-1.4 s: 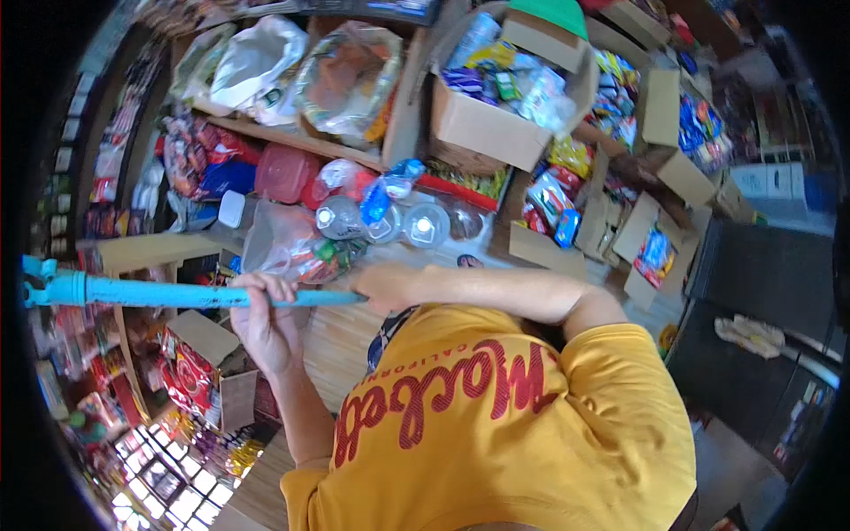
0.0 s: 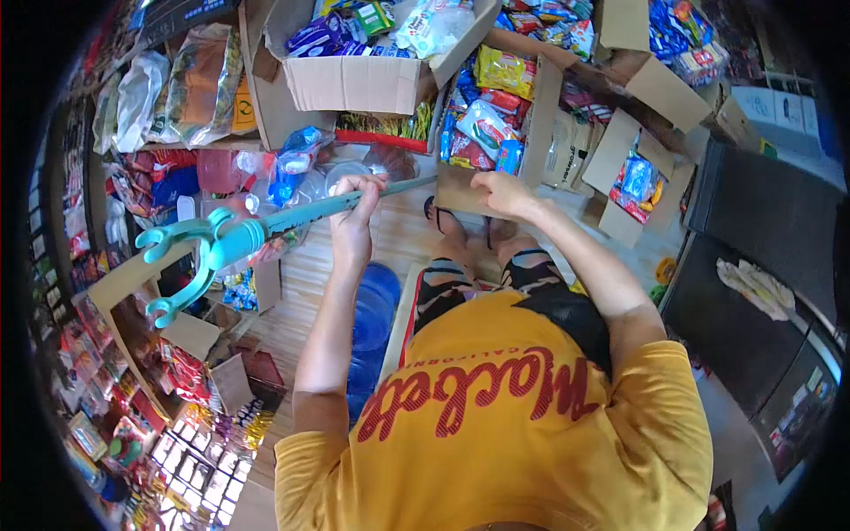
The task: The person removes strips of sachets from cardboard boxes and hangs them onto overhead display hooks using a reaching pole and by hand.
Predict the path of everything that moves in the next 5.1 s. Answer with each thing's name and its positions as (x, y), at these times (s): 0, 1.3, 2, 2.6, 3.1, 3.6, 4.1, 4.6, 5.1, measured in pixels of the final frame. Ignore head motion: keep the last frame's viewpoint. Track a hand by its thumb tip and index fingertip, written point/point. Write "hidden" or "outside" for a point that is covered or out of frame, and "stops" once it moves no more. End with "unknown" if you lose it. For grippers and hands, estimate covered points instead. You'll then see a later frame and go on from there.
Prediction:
teal forked reaching pole: (319, 210) (376, 155) (375, 175) (374, 192) (372, 198) (377, 191) (370, 202) (376, 202) (378, 194)
yellow and blue sachet bundle: hidden hidden hidden (458, 160) (461, 142) (466, 162) (461, 159) (464, 118) (537, 56)
white pouch with red and green label: (485, 126) (485, 126) (495, 129) (504, 114) stops
open cardboard box of sachets: (494, 122) (504, 142) (503, 131) stops
left hand: (372, 186)/(373, 192) (392, 143)/(390, 148) (406, 167)/(404, 172) (379, 177)/(384, 183) (376, 181)/(382, 186) (380, 178)/(383, 184) (386, 179)/(390, 186) (395, 173)/(399, 180) (405, 166)/(405, 172)
right hand: (482, 200)/(475, 185) (567, 168)/(554, 150) (510, 123)/(503, 109) (459, 145)/(451, 140) (474, 157)/(474, 148) (450, 150)/(445, 148) (463, 150)/(459, 148) (491, 124)/(487, 121) (578, 57)/(580, 63)

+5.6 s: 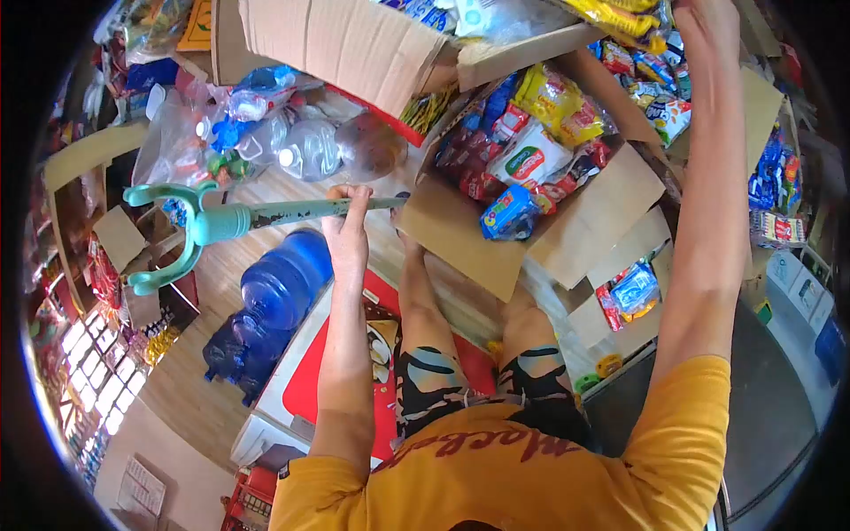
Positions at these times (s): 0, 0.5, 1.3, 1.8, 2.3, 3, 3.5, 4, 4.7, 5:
teal forked reaching pole: (299, 210) (290, 218) (281, 300) (221, 411) hidden hidden hidden hidden hidden hidden
red Nescafe sachet strip: (469, 159) (469, 159) (419, 202) hidden hidden hidden outside hidden hidden (117, 497)
yellow and blue sachet bundle: (618, 19) outside stops
left hand: (361, 187)/(363, 196) (346, 194)/(342, 196) (325, 261)/(326, 262) (288, 402)/(289, 392) outside unknown
right hand: outside (513, 119)/(511, 116) (491, 199)/(491, 199) (516, 292)/(502, 303) unknown

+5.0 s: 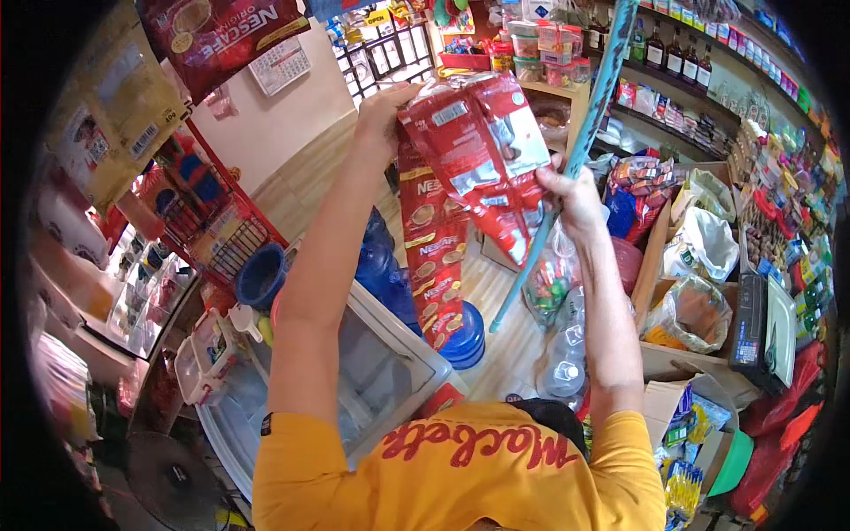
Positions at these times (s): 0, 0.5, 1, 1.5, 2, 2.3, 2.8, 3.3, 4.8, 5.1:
teal forked reaching pole: (584, 139) (597, 90) (590, 185) (520, 200) (478, 213) (502, 197) (493, 210) (508, 192) (582, 199) (578, 228)
red Nescafe sachet strip: (458, 173) (480, 192) (479, 227) (477, 287) (462, 339) (469, 286) (468, 289) (484, 271) (520, 199) (540, 146)
left hand: (416, 84)/(418, 82) (444, 186)/(450, 158) (483, 181)/(487, 167) (504, 234)/(510, 221) (496, 289)/(498, 284) (479, 357)/(485, 340) (467, 375)/(461, 373) (458, 392)/(456, 387) (484, 120)/(484, 108) (494, 57)/(496, 43)
right hand: (540, 167)/(546, 170) (564, 94)/(570, 99) (572, 205)/(575, 208) (509, 243)/(504, 234) (471, 268)/(467, 262) (480, 248)/(481, 246) (480, 249)/(483, 248) (505, 236)/(491, 228) (581, 233)/(565, 232) (582, 269)/(571, 270)

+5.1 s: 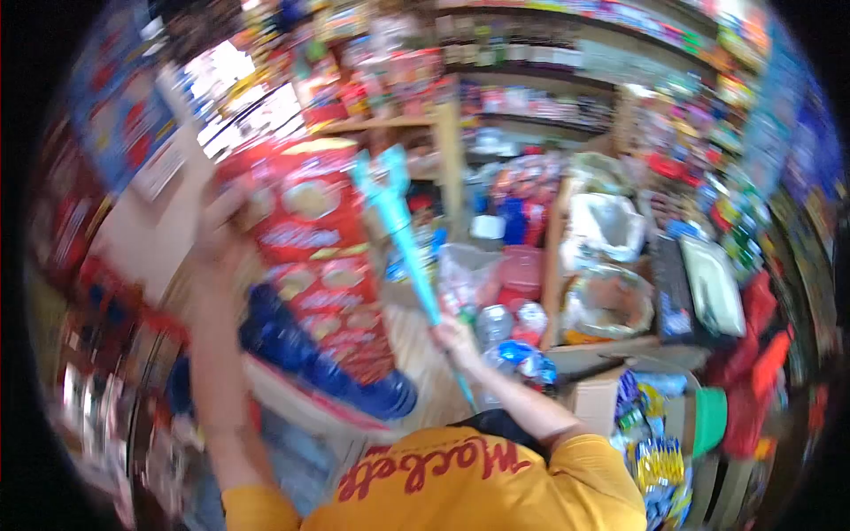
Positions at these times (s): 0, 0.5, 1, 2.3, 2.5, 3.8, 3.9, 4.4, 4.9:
teal forked reaching pole: (422, 285) (476, 281) hidden hidden (344, 302) hidden hidden (165, 95) (234, 202)
red Nescafe sachet strip: (312, 252) (434, 226) (506, 206) (88, 122) hidden hidden hidden hidden (78, 126)
left hand: (240, 185)/(245, 162) (339, 143)/(347, 122) (409, 201)/(419, 176) unknown
right hand: (436, 326)/(428, 327) (489, 335)/(484, 334) (521, 319)/(516, 305) unknown

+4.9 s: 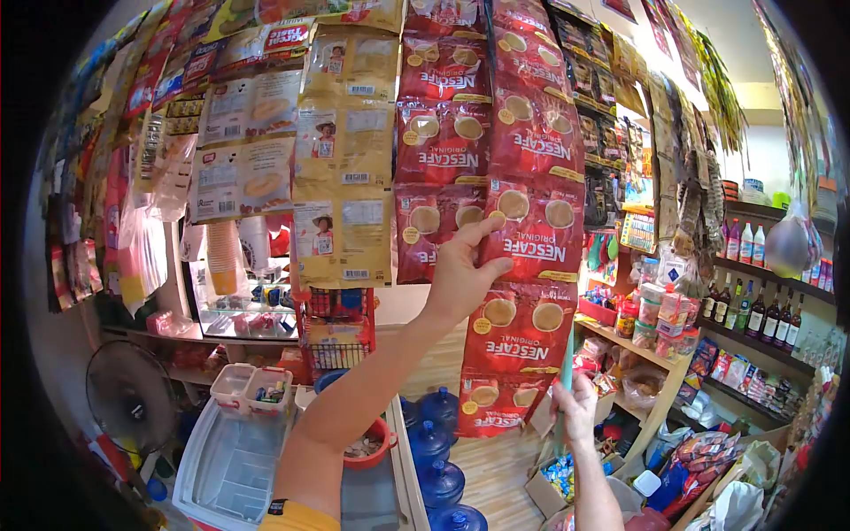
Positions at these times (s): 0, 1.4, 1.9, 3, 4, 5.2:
teal forked reaching pole: (568, 358) (632, 167) (608, 300) (610, 294) (583, 194) (530, 196)
red Nescafe sachet strip: (529, 219) (545, 148) (534, 197) (564, 178) (501, 93) (449, 130)
left hand: (507, 263)/(499, 218) (534, 137)/(508, 91) (523, 268)/(525, 206) (552, 190)/(539, 120) (506, 129)/(486, 70) (430, 239)/(419, 180)
right hand: (557, 386)/(558, 378) (614, 326)/(612, 319) (585, 405)/(583, 400) (606, 288)/(599, 282) (564, 115)/(556, 126) (530, 262)/(526, 260)

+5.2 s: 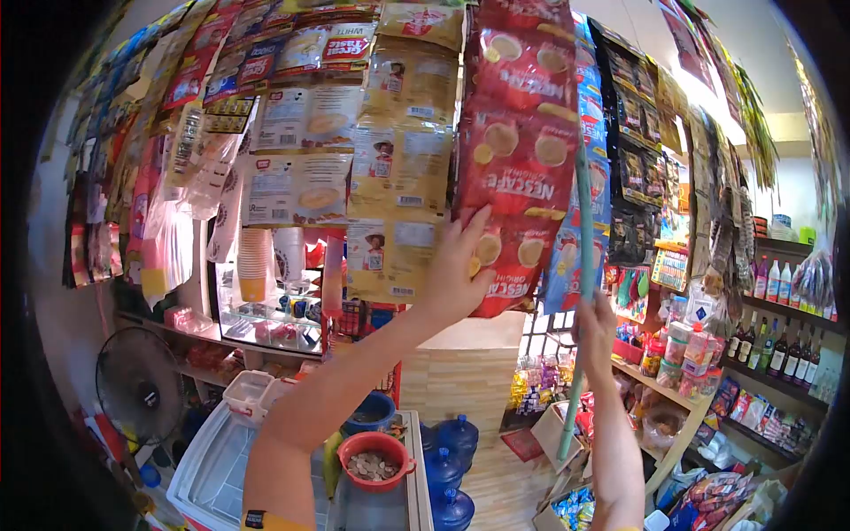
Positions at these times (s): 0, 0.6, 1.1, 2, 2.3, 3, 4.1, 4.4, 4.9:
teal forked reaching pole: (587, 232) (595, 237) (573, 309) (564, 182) (558, 198) (637, 294) outside hidden hidden
red Nescafe sachet strip: (518, 159) (527, 165) (492, 191) (509, 169) (507, 173) (510, 184) hidden hidden hidden
left hand: (490, 271)/(484, 209) (511, 237)/(498, 176) (469, 277)/(457, 233) (514, 177)/(471, 115) (506, 181)/(465, 118) (499, 253)/(475, 219) (538, 508)/(552, 495) outside unknown
right hand: (583, 300)/(578, 297) (590, 261)/(586, 260) (555, 441)/(555, 430) (597, 285)/(559, 282) (591, 288)/(555, 285) (622, 464)/(606, 444) outside unknown

